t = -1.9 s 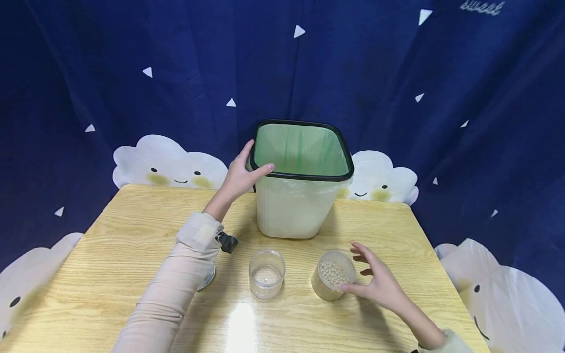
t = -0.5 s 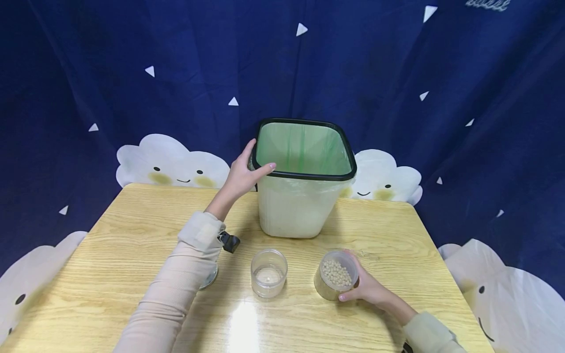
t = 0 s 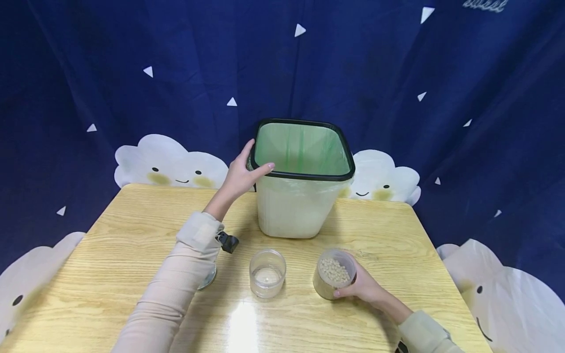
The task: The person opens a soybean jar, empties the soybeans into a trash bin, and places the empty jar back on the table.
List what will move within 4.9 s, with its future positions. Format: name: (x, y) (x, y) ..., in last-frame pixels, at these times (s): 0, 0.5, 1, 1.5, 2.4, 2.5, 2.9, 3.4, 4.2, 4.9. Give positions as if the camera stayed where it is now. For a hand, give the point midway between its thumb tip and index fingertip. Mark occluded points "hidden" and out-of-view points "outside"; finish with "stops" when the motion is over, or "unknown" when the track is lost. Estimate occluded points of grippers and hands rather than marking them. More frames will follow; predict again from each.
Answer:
clear plastic soybean jar: (334, 276) (346, 270) (362, 264) (372, 257) (368, 254) (366, 254) (363, 254) stops
translucent round plastic lid: (337, 268) (349, 259) (365, 253) (374, 245) (367, 243) (366, 242) (361, 244) (352, 248) (347, 246) (345, 248)
right hand: (337, 271) (351, 263) (366, 258) (373, 254) (369, 249) (369, 248) (365, 249) (357, 252) stops

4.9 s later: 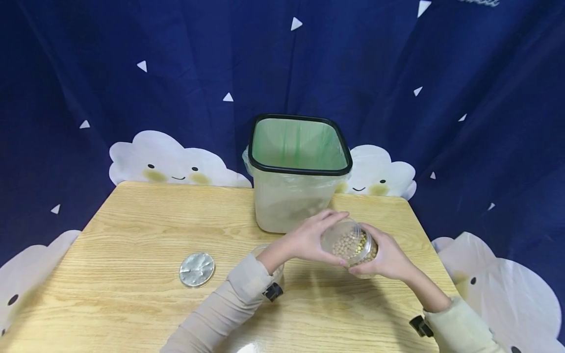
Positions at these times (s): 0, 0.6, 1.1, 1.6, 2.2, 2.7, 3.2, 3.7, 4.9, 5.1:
clear plastic soybean jar: (358, 250) (368, 249) (385, 242) (387, 237) stops
translucent round plastic lid: (343, 242) (334, 238) (332, 247) (332, 263) (321, 269) (312, 271) (310, 277) stops
left hand: (349, 239) (343, 237) (341, 246) (338, 259) (328, 265) (318, 268) (319, 267) (326, 258) (315, 207) (310, 196)
right hand: (353, 247) (365, 247) (384, 239) (387, 235) stops

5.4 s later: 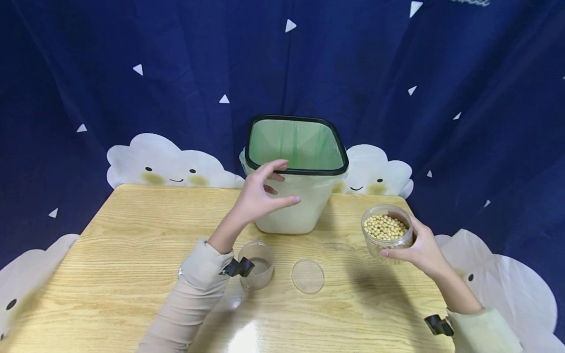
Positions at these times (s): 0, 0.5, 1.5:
left hand: (296, 180) (275, 160) unknown

